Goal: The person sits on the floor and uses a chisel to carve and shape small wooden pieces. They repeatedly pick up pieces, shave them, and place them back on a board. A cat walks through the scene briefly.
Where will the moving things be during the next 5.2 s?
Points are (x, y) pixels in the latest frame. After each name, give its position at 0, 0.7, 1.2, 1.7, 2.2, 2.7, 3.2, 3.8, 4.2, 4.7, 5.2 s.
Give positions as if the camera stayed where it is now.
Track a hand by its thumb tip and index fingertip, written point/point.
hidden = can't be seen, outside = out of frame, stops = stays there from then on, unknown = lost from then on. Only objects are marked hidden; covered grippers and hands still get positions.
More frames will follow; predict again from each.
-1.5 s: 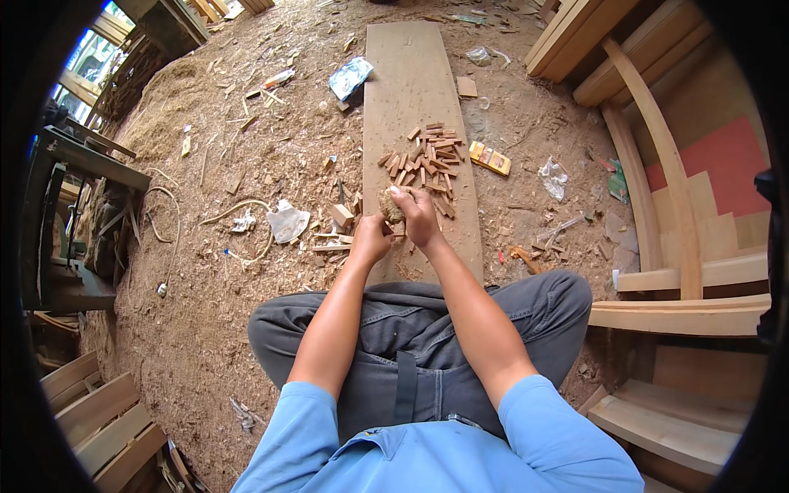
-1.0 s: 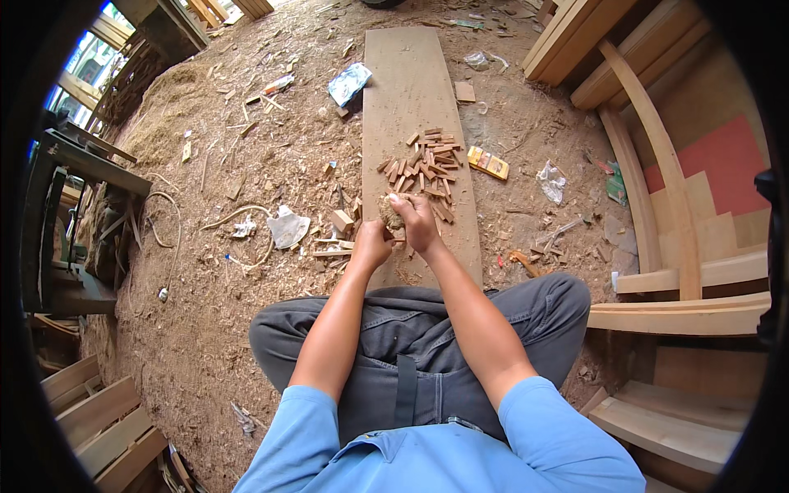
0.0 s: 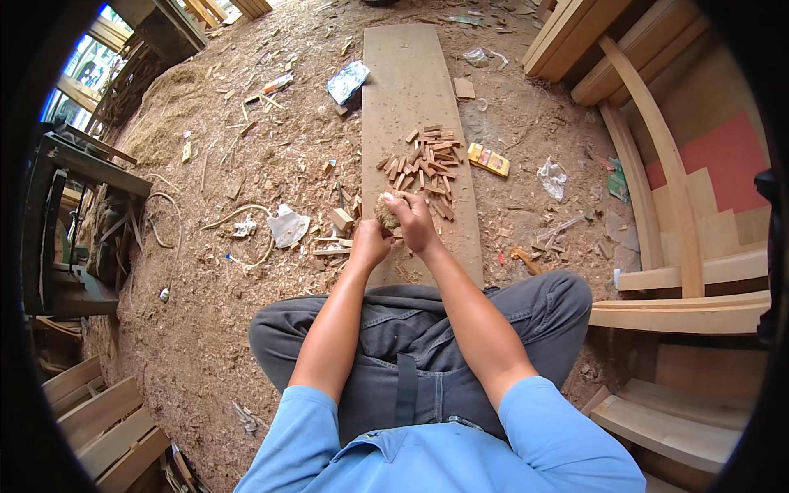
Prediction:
chisel with worn handle: (388, 214) (390, 214) (389, 216) (387, 216) (389, 215) (389, 214) (389, 215) (387, 217) (386, 217) (389, 215) (470, 202)
small wooden peg: (394, 239) (396, 237) (393, 240) (394, 240) (396, 240) (396, 240) (398, 239) (395, 242) (394, 243) (395, 240) (327, 172)
left hand: (389, 236)/(386, 235) (387, 236)/(385, 234) (390, 237)/(388, 233) (390, 237)/(386, 233) (391, 237)/(389, 233) (392, 237)/(389, 234) (392, 239)/(390, 235) (390, 238)/(388, 234) (391, 239)/(388, 236) (389, 238)/(388, 233) (327, 178)/(325, 178)
right hand: (388, 198)/(382, 209) (388, 198)/(383, 208) (389, 196)/(387, 211) (384, 201)/(379, 210) (388, 198)/(384, 208) (389, 198)/(384, 209) (390, 197)/(387, 210) (389, 201)/(384, 211) (386, 200)/(381, 210) (393, 197)/(386, 207) (511, 181)/(487, 186)

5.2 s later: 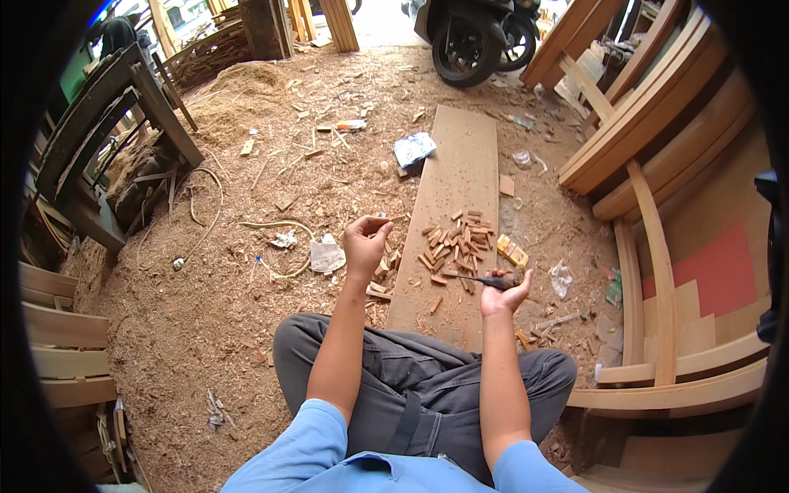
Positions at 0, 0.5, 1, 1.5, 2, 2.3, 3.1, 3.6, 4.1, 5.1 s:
chisel with worn handle: (493, 281) (499, 303) (480, 305) (484, 305) (456, 309) (454, 310) (471, 291) (437, 297) (519, 226) (438, 271)
small wooden peg: (391, 221) (382, 191) (415, 204) (430, 223) (416, 230) (414, 228) (406, 207) (399, 212) (416, 213) (414, 209)
left hand: (390, 226)/(388, 225) (371, 203)/(374, 192) (406, 216)/(409, 206) (418, 240)/(427, 216) (412, 249)/(409, 226) (408, 251)/(401, 223) (400, 224)/(398, 207) (394, 235)/(384, 213) (404, 227)/(407, 213) (408, 223)/(414, 211)
right hand: (530, 271)/(511, 271) (540, 306)/(516, 302) (486, 328)/(476, 293) (452, 312)/(496, 227) (429, 327)/(446, 247) (424, 331)/(437, 252) (449, 290)/(471, 214) (412, 311)/(422, 236) (502, 217)/(540, 172) (438, 263)/(456, 203)

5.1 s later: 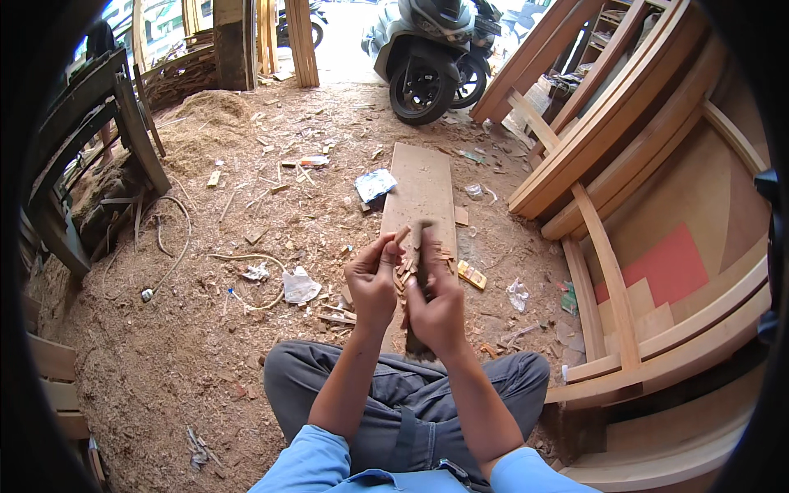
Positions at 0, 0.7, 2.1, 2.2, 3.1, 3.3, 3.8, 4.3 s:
chisel with worn handle: (419, 290) (439, 326) (422, 333) stops
small wooden peg: (401, 235) (388, 271) (391, 325) (388, 324) (387, 324) (389, 324) stops
left hand: (396, 247)/(399, 238) (381, 273)/(381, 271) (384, 327)/(376, 320) (381, 327)/(374, 320) (384, 330)/(380, 324) (388, 333)/(381, 324) (390, 335)/(381, 323) (395, 334)/(388, 327)
right hand: (426, 279)/(439, 229) (434, 329)/(453, 300) (446, 320)/(465, 299) (530, 313)/(552, 302) (686, 343)/(706, 351) (709, 374)/(698, 372) (705, 364)/(694, 370) (704, 357)/(693, 370)

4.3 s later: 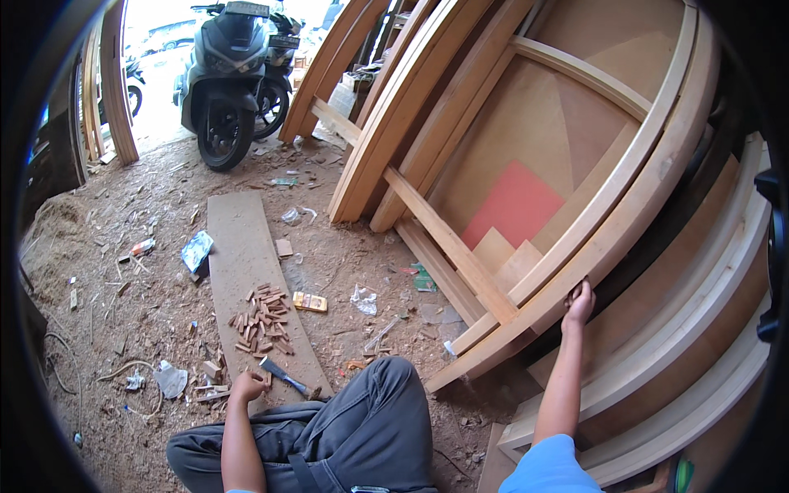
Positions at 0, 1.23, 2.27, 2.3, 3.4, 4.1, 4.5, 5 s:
chisel with worn handle: (291, 381) (290, 362) (279, 327) (277, 327) (283, 311) (255, 348) (242, 351) (280, 319)
small wooden peg: hidden (249, 361) (242, 325) (240, 323) (256, 323) (208, 317) (210, 314) (229, 316)
left hand: (269, 387)/(261, 383) (255, 364)/(246, 360) (244, 330)/(241, 326) (241, 328)/(237, 323) (260, 334)/(258, 324) (212, 329)/(204, 314) (218, 331)/(206, 311) (229, 331)/(224, 315)
right hand: (589, 277)/(581, 295) (287, 369)/(298, 367) (272, 332)/(273, 330) (271, 334)/(271, 331) (264, 326)/(275, 316) (257, 364)/(247, 319) (254, 376)/(234, 327) (273, 329)/(277, 285)

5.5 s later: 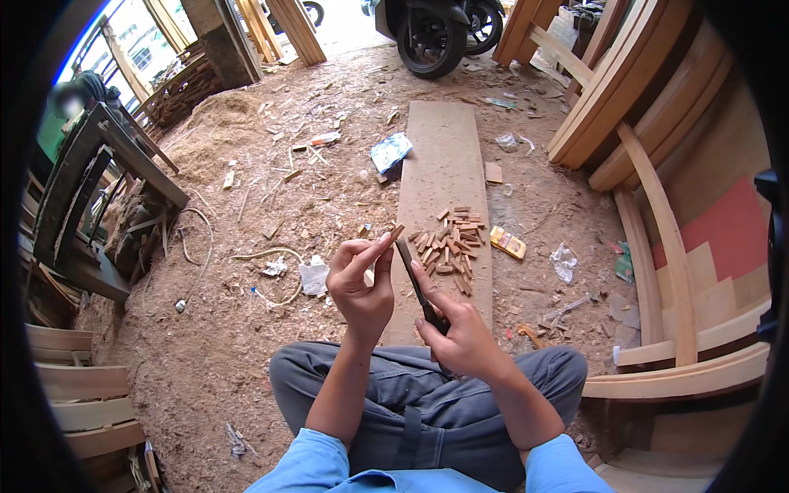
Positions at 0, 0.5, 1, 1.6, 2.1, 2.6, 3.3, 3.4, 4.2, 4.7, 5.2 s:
chisel with worn handle: (425, 306) (452, 291) (425, 297) (476, 270) (501, 258) (510, 256) (513, 255) (514, 253) (440, 299) (461, 260) (461, 274)
small wooden peg: (394, 234) (405, 233) (401, 231) (409, 236) (417, 288) (417, 312) stops
small wooden peg: hidden hidden hidden hidden hidden hidden (428, 266) (428, 267) (375, 280) (395, 289) (404, 277)
left hand: (389, 252)/(388, 235) (400, 251)/(397, 234) (394, 247)/(393, 235) (401, 247)/(400, 237) (420, 289)/(417, 281) (409, 277)/(416, 264) (431, 274)/(423, 271) (430, 274)/(423, 270) (387, 286)/(374, 285) (403, 291)/(394, 285) (413, 279)/(408, 277)
right hand: (424, 325)/(420, 265) (448, 306)/(451, 246) (426, 307)/(426, 256) (464, 267)/(482, 230) (493, 253)/(512, 221) (503, 249)/(523, 220) (508, 247)/(527, 221) (508, 247)/(528, 220) (428, 296)/(435, 265) (452, 278)/(447, 265) (446, 270)/(456, 264)

